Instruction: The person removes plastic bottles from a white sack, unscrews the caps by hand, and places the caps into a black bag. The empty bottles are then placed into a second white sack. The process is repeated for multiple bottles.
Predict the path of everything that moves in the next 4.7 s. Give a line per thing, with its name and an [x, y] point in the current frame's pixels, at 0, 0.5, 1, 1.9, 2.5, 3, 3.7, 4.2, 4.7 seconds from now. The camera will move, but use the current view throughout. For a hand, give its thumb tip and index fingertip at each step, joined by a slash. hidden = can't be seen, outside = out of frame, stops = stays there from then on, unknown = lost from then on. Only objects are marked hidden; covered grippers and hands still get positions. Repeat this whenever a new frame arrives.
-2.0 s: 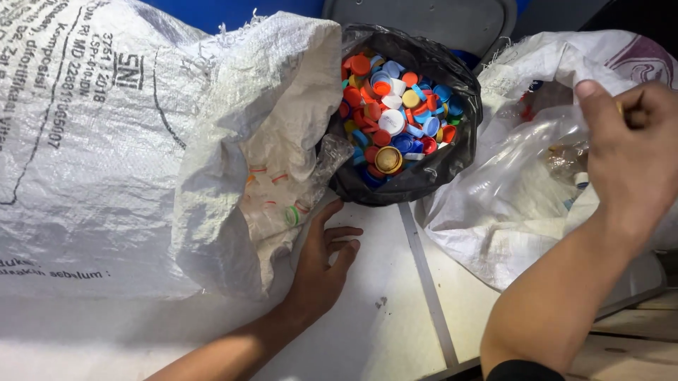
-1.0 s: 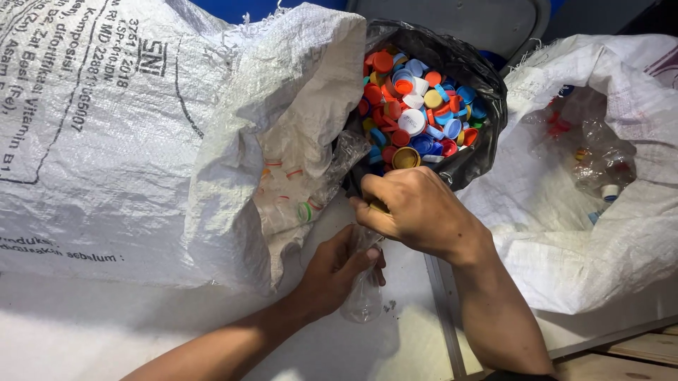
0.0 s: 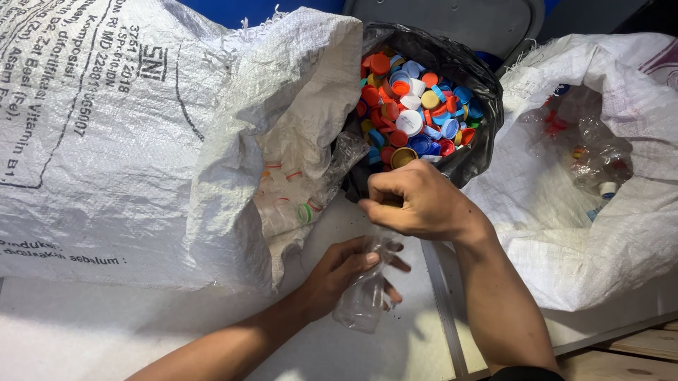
clear plastic bottle with yellow neck ring: [366, 286] [399, 220] [394, 232] [396, 235] [396, 201] hidden hidden hidden hidden
white woven sack with black printed text: [175, 146] [175, 146] [175, 146] [175, 146] [175, 146] [175, 146] [122, 171] [55, 198] [135, 190]
left hand: [374, 254]/[395, 254] [368, 245]/[365, 217] [346, 224]/[368, 238] [355, 232]/[361, 263] [334, 218]/[365, 264] [366, 223]/[298, 124] outside/[8, 76] outside [148, 96]/[150, 87]
right hand: [364, 210]/[386, 211] [431, 153]/[449, 174] [409, 172]/[435, 188] [467, 115]/[468, 72] [440, 220]/[423, 179] [306, 222]/[287, 198] [232, 225]/[190, 183] [186, 254]/[141, 213] [251, 187]/[246, 175]

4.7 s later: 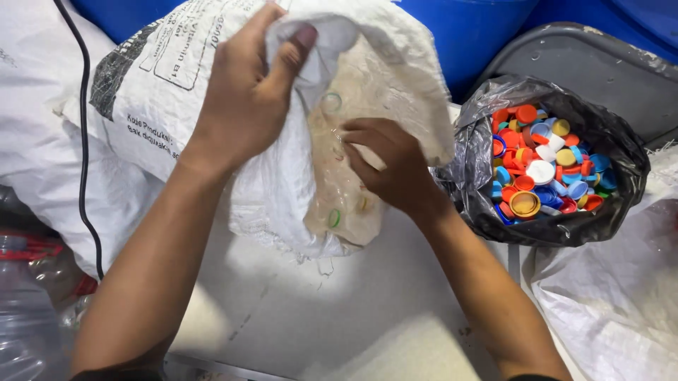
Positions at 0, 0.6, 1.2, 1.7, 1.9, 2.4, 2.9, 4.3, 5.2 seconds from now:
white woven sack with black printed text: [270, 122] [261, 111] [261, 103] [267, 108] [256, 101] [242, 100] [258, 100] [274, 109] [274, 109]
small clear bottle with red neck ring: hidden hidden hidden hidden hidden hidden hidden outside [460, 260]
red bottle cap: hidden hidden hidden hidden hidden hidden hidden outside [478, 238]
left hand: [317, 41]/[316, 41] outside/[189, 10] [152, 77]/[141, 91] [319, 117]/[289, 50] [333, 120]/[297, 94] [328, 107]/[302, 73] [355, 101]/[329, 56] [469, 291]/[473, 278] [466, 295]/[462, 233]
right hand: [347, 151]/[347, 140] [347, 192]/[347, 135] [352, 157]/[351, 94] [338, 203]/[356, 103] [322, 125]/[348, 77] [303, 146]/[336, 85] [369, 163]/[364, 131] [641, 243]/[668, 242] [480, 265]/[475, 228]

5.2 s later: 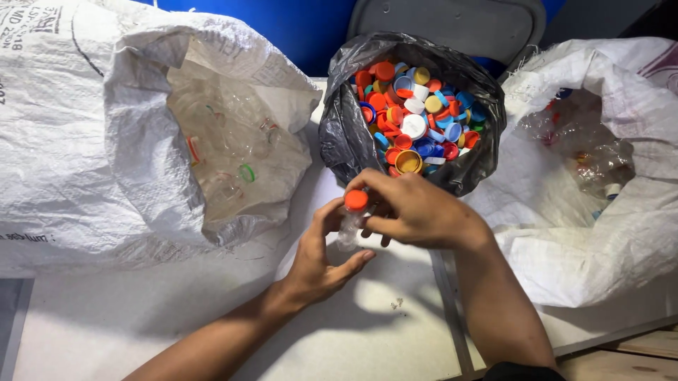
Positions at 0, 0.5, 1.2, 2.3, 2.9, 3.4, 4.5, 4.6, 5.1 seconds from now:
small clear bottle with red neck ring: [351, 225] [345, 231] [357, 250] [354, 240] [272, 144] hidden hidden hidden hidden
red bottle cap: [356, 199] [361, 215] [375, 226] hidden hidden hidden hidden hidden hidden
red bottle cap: hidden hidden hidden hidden hidden hidden [566, 155] [566, 155] [540, 163]
left hand: [370, 254]/[345, 200] [358, 238]/[356, 224] [355, 250]/[360, 261] [351, 236]/[366, 235] [339, 228]/[356, 234] [335, 220]/[342, 206] stops
right hand: [365, 223]/[351, 191] [354, 229]/[367, 217] [386, 229]/[354, 216] [370, 240]/[343, 206] [352, 202]/[357, 129] [430, 194]/[426, 144] [603, 159]/[639, 180] [639, 136]/[672, 160] [540, 158]/[609, 151]

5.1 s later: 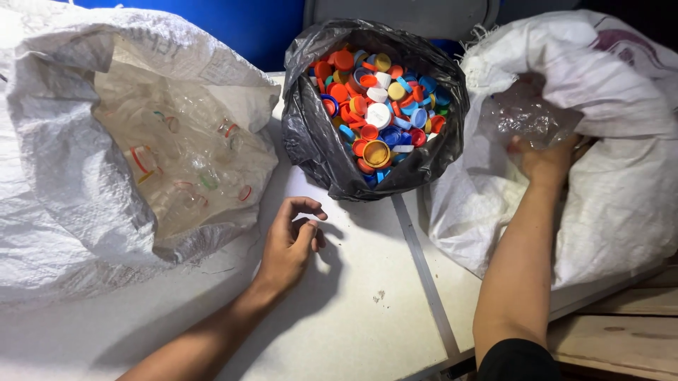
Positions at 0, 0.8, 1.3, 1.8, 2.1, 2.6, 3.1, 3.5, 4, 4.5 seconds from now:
small crumpled clear bottle: [535, 143] [554, 120] [563, 119] [327, 223] [317, 218] [312, 216] [309, 213] [306, 218] [305, 223] [306, 230]
red bottle cap: hidden [557, 120] [567, 114] [420, 179] [334, 217] [332, 215] [328, 215] [323, 219] hidden hidden
crushed clear plastic bottle: [553, 128] [521, 123] [468, 188] stops
red bottle cap: [516, 145] [527, 108] [468, 216] stops
left hand: [313, 221]/[316, 208] [317, 221]/[319, 207] [321, 223]/[321, 210] [339, 252]/[317, 199] [319, 234]/[313, 202] [305, 225]/[309, 204] [308, 223]/[306, 205] [292, 216]/[311, 225] [274, 215]/[310, 246] [277, 223]/[321, 243]
right hand: [517, 139]/[583, 127] [526, 133]/[556, 96] [520, 94]/[553, 74] [330, 237]/[335, 207] [333, 229]/[327, 194] [330, 231]/[333, 208] [325, 229]/[339, 210] [330, 220]/[328, 210] [386, 159]/[404, 93] [318, 256]/[285, 211]

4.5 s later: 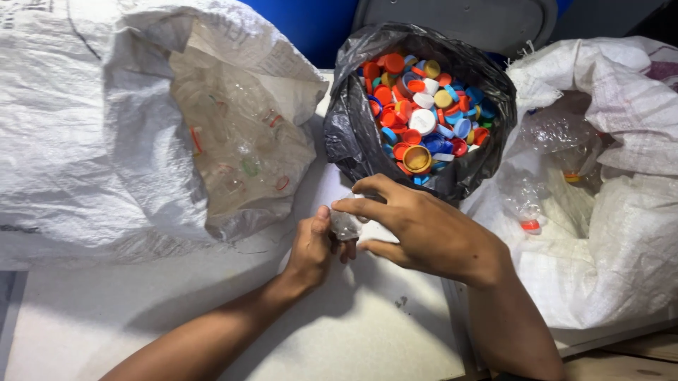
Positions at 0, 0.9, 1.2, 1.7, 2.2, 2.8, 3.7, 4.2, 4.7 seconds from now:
small crumpled clear bottle: [345, 223] [223, 91] stops
crushed clear plastic bottle: [523, 197] [523, 197] [523, 197] [523, 197] [521, 171] [523, 172] [525, 173] [623, 86] [369, 223]
red bottle cap: [530, 225] [530, 225] [530, 225] [530, 225] [503, 181] [508, 165] [508, 167] [646, 99] [415, 172]
left hand: [318, 213]/[354, 239] [316, 206]/[350, 236] [316, 206]/[348, 235] [317, 208]/[350, 235] [325, 211]/[356, 237] [326, 209]/[355, 236] [326, 209]/[356, 237] [330, 210]/[352, 231] [330, 249]/[335, 190]
right hand: [361, 249]/[335, 201] [352, 138]/[362, 101] [535, 164]/[566, 137] [549, 194]/[571, 171] [514, 194]/[530, 173] [539, 145]/[557, 146] [527, 175]/[528, 157] [611, 107]/[631, 98] [384, 170]/[423, 173]

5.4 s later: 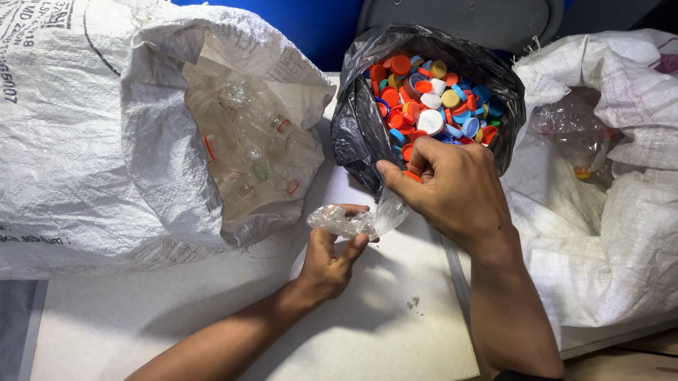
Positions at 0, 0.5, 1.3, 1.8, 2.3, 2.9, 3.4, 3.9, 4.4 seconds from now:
crushed clear plastic bottle: [360, 219] [351, 213] [357, 215] [269, 111] [226, 104] [191, 107] stops
clear plastic bottle with red cap: hidden hidden hidden hidden hidden hidden [563, 134] [520, 133] [369, 231]
left hand: [366, 237]/[365, 215] [323, 218]/[357, 242] [328, 219]/[361, 229] [362, 219]/[358, 206] [362, 222]/[356, 202] [359, 221]/[356, 205] [358, 221]/[355, 205] [357, 217]/[366, 213] [369, 229]/[375, 216]
right hand: [383, 169]/[418, 178] [403, 192]/[395, 169] [394, 229]/[378, 192] [281, 128]/[258, 108] [244, 123]/[236, 119] [551, 135]/[564, 127] [534, 120]/[543, 111] [526, 154]/[537, 115] [367, 254]/[362, 220]

